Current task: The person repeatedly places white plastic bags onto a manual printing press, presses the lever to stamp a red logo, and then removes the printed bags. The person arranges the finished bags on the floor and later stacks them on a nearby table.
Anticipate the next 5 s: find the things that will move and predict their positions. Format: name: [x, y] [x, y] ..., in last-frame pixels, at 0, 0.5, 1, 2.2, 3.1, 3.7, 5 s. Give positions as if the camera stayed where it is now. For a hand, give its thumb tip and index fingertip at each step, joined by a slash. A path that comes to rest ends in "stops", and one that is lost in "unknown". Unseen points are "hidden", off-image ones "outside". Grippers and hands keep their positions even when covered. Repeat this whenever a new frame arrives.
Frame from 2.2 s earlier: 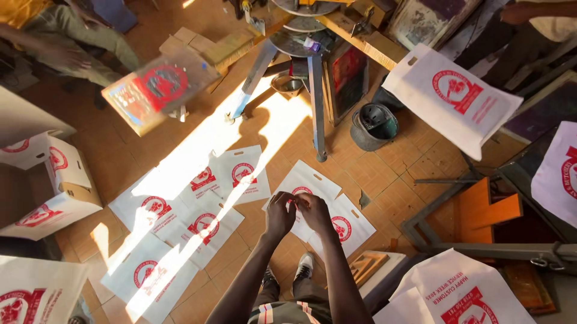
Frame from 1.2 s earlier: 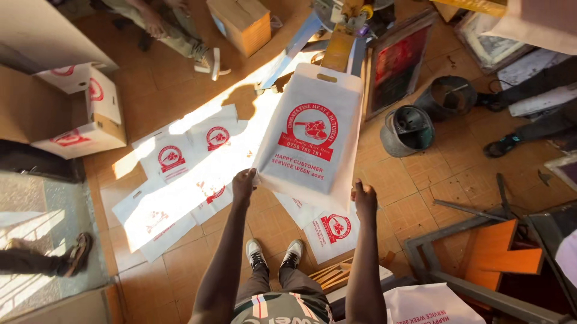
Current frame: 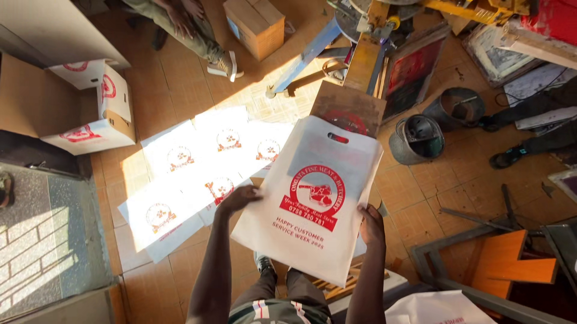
white bag with red logo: [311, 198] [309, 214] [279, 223] outside [47, 266] [57, 238] [134, 187]
left hand: [264, 198]/[260, 191] [277, 182]/[270, 176] [246, 218]/[237, 217] outside [7, 306]/[6, 300] [58, 254]/[59, 253] [119, 217]/[110, 215]
right hand: [354, 204]/[357, 202] [355, 218]/[359, 213] [316, 253]/[317, 239] [95, 252]/[100, 241] [104, 216]/[114, 203] [73, 223]/[82, 211] [156, 179]/[157, 170]

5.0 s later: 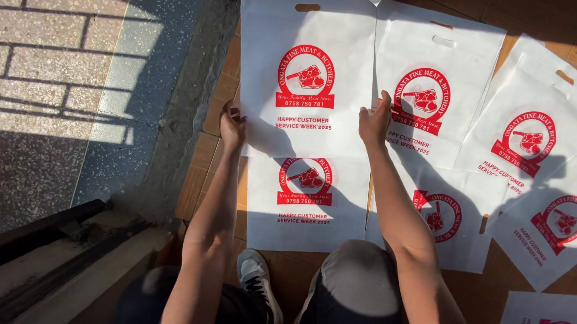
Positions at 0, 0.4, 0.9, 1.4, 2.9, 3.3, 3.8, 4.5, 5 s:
white bag with red logo: [307, 79] [308, 71] [310, 55] stops
white bag with red logo: [307, 196] [307, 196] [309, 192] [308, 190] [309, 176] stops
left hand: [246, 118]/[233, 100] [265, 127]/[255, 112] [271, 166]/[249, 150] [277, 182]/[255, 168] unknown
right hand: [363, 108]/[383, 92] [346, 134]/[349, 116] [337, 144]/[339, 138] [343, 147]/[344, 136] unknown

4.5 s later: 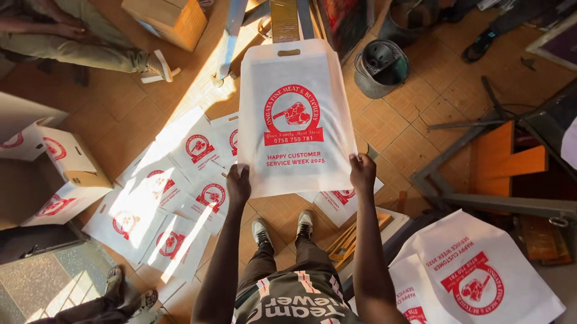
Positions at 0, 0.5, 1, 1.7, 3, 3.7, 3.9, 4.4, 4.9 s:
white bag with red logo: [296, 119] [291, 144] [296, 170] [287, 201] outside outside outside hidden hidden
left hand: [247, 165]/[246, 171] [236, 164]/[240, 170] [247, 157]/[247, 154] [245, 224]/[243, 217] outside outside [90, 284]/[94, 283] [202, 216]/[207, 214] [283, 180]/[284, 172]
right hand: [351, 155]/[351, 162] [347, 153]/[346, 158] [346, 147]/[350, 146] [333, 215]/[331, 205] [34, 316]/[42, 310] [70, 281]/[67, 282] [112, 253]/[110, 253] [229, 201]/[223, 198] [319, 167]/[315, 163]

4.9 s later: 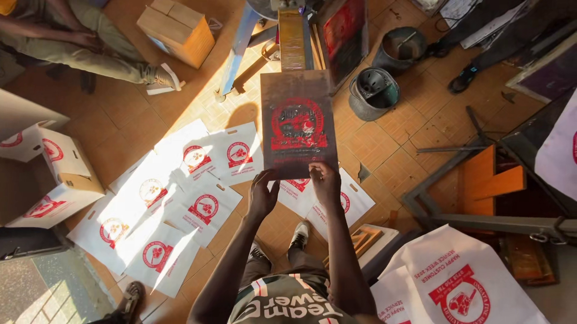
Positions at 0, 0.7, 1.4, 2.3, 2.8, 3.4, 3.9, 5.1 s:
white bag with red logo: hidden hidden hidden hidden [396, 61] [396, 61] [396, 61] [270, 130]
rotating printing press with ink-stained platens: [298, 124] [299, 125] [299, 125] [297, 123] [290, 114] stops
left hand: [277, 181]/[279, 174] [277, 170]/[265, 149] [263, 169]/[264, 168] [265, 174]/[263, 164] [248, 174]/[251, 167] [288, 173]/[289, 177] [303, 176]/[297, 169] [231, 168]/[229, 169]
right hand: [312, 170]/[308, 167] [319, 160]/[328, 149] [338, 160]/[337, 157] [325, 158]/[337, 152] [280, 172]/[279, 171] [297, 163]/[300, 177] [326, 164]/[323, 170] [338, 162]/[335, 169]

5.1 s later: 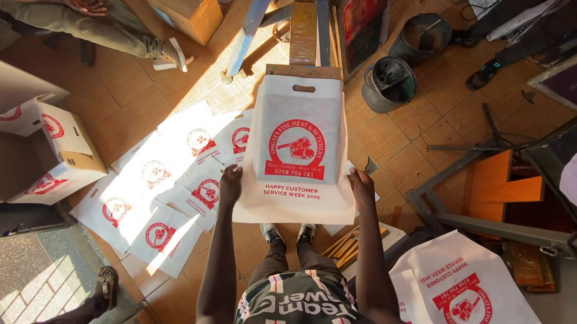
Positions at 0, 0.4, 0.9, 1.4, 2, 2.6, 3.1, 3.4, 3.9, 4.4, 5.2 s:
white bag with red logo: [296, 149] [283, 180] [285, 202] [277, 211] [180, 257] outside outside outside outside hidden hidden
left hand: [241, 165]/[238, 165] [246, 189]/[243, 182] [250, 179]/[250, 171] [245, 201]/[244, 194] [163, 275]/[156, 269] outside outside outside [41, 319]/[41, 319] [160, 223]/[159, 222] [268, 176]/[264, 161]
right hand: [352, 168]/[348, 174] [336, 188]/[336, 186] [339, 181]/[342, 175] [336, 220]/[337, 210] [243, 219]/[242, 210] [39, 323]/[44, 319] [10, 311]/[17, 305] [17, 291]/[12, 285] [67, 269]/[68, 264] [201, 193]/[200, 188] [329, 176]/[335, 170]

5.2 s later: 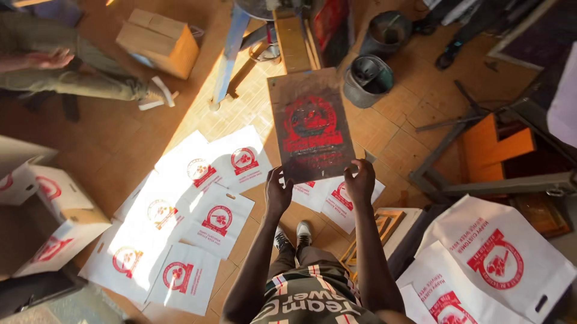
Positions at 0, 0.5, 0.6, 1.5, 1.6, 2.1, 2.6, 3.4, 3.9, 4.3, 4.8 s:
white bag with red logo: hidden hidden hidden hidden hidden hidden [478, 0] [478, 0] [329, 121] [313, 123] [309, 145]
rotating printing press with ink-stained platens: [311, 125] [309, 127] [309, 126] [307, 124] [308, 124] [299, 126] [313, 119] stops
left hand: [292, 180]/[284, 167] [291, 176]/[283, 165] [292, 175]/[283, 164] [297, 177]/[292, 169] [299, 179]/[294, 172] [243, 163]/[244, 160] [306, 169]/[305, 166] [344, 177]/[343, 180] [294, 175]/[280, 177] [274, 180]/[258, 176] [268, 200]/[257, 192]
right hand: [347, 168]/[351, 162] [341, 170]/[353, 157] [342, 167]/[354, 153] [331, 170]/[341, 154] [330, 170]/[341, 154] [323, 171]/[335, 155] [301, 182]/[303, 176] [361, 178]/[357, 175] [385, 148]/[389, 142] [363, 158]/[361, 160] [357, 180]/[362, 185]

